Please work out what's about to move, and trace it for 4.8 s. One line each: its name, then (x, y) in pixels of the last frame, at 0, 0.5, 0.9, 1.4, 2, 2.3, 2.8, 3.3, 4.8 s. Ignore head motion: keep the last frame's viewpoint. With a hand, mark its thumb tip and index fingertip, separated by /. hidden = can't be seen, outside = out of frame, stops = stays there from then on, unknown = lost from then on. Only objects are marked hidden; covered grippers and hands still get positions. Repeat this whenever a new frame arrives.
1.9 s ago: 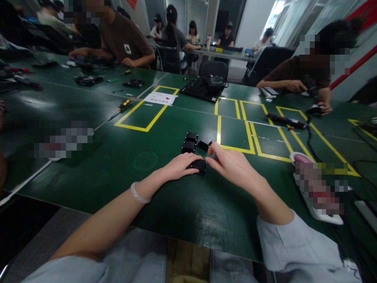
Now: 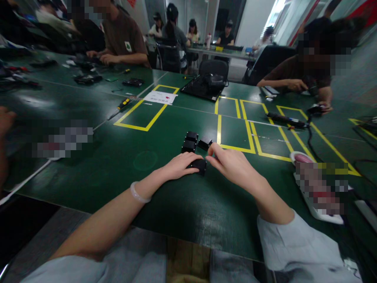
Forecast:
right hand: (208, 158)/(211, 156) (208, 158)/(210, 157) (212, 159)/(211, 155) (212, 161)/(210, 156) (210, 160)/(214, 159) (216, 162)/(214, 160) (214, 160)/(213, 159) (210, 159)/(212, 160) (211, 158)/(212, 159)

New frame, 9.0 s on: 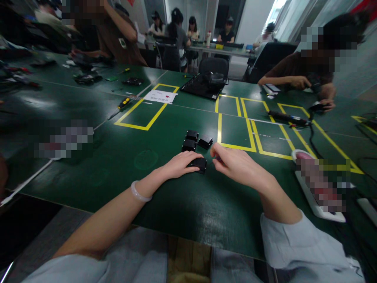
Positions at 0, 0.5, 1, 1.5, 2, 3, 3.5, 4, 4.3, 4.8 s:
right hand: (215, 161)/(214, 159) (215, 159)/(214, 157) (212, 161)/(214, 163) (212, 160)/(213, 161) (206, 160)/(211, 161) (216, 155)/(219, 156) (216, 158)/(218, 159) (216, 159)/(218, 160) stops

